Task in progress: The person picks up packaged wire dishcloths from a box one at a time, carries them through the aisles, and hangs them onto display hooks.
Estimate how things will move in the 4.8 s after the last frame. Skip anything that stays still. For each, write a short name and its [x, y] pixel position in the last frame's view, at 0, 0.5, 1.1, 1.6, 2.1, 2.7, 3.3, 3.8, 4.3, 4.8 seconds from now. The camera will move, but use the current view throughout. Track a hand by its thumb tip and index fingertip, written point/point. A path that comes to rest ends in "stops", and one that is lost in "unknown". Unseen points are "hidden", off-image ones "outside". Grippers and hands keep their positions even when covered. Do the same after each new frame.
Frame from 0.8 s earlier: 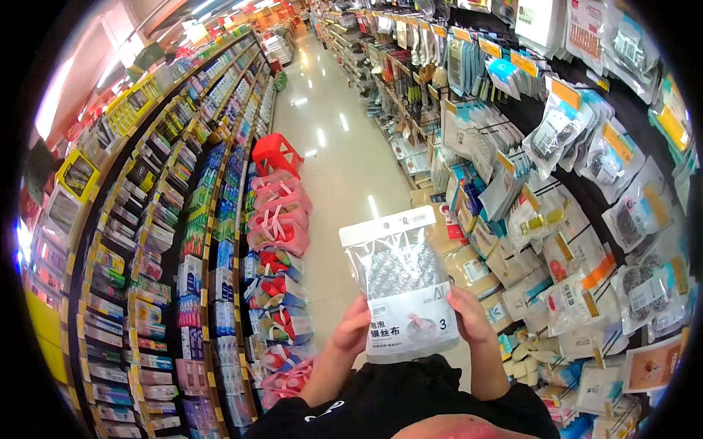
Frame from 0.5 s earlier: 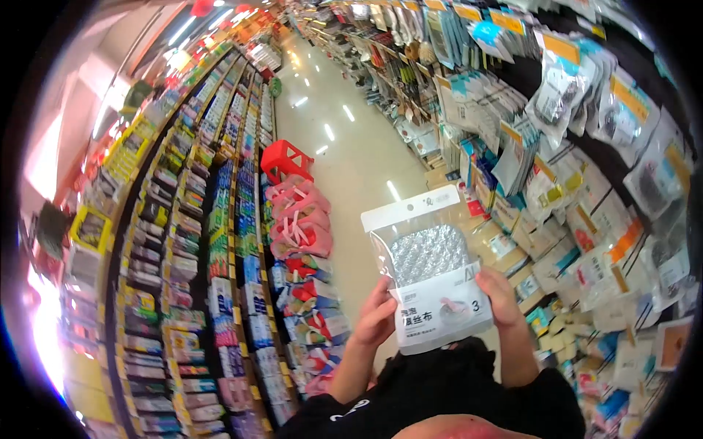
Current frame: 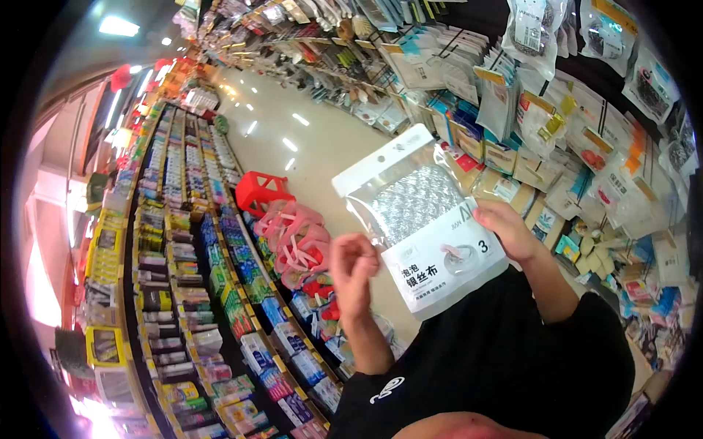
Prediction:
packaged silver wire dishcloth: [423, 223] [351, 214] [334, 141] [350, 102] [347, 108] [314, 115] [275, 131] [270, 138] [302, 118] [342, 115]
small white earbud: hidden hidden [228, 217] [333, 128] [337, 126] [302, 132] [266, 154] [257, 164] [288, 137] [321, 123]
left hand: [366, 258]/[359, 240] [201, 345]/[197, 357] [233, 214]/[238, 211] [335, 132]/[339, 125] [340, 127]/[343, 125] [304, 137]/[305, 134] [268, 157]/[269, 153] [257, 166]/[262, 162] [286, 141]/[292, 138] [321, 124]/[327, 125]
right hand: [476, 210]/[458, 215] [384, 198]/[378, 200] [359, 123]/[350, 131] [385, 90]/[379, 99] [376, 94]/[372, 103] [333, 103]/[339, 110] [288, 117]/[295, 121] [281, 125]/[288, 130] [306, 115]/[311, 119] [354, 111]/[360, 114]

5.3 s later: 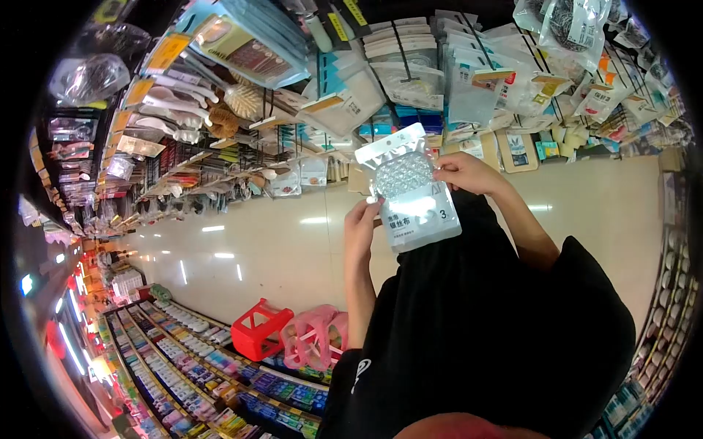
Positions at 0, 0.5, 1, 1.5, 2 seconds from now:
packaged silver wire dishcloth: [410, 189] [427, 128] [429, 115] [424, 111] [418, 101]
small white earbud: [371, 200] [394, 142] [397, 133] [392, 121] [384, 106]
left hand: [377, 204]/[383, 201] [398, 148]/[402, 146] [401, 135]/[404, 131] [397, 124]/[400, 122] [389, 109]/[394, 109]
right hand: [436, 176]/[441, 181] [461, 124]/[460, 124] [459, 110]/[458, 111] [452, 102]/[450, 104] [445, 91]/[444, 97]

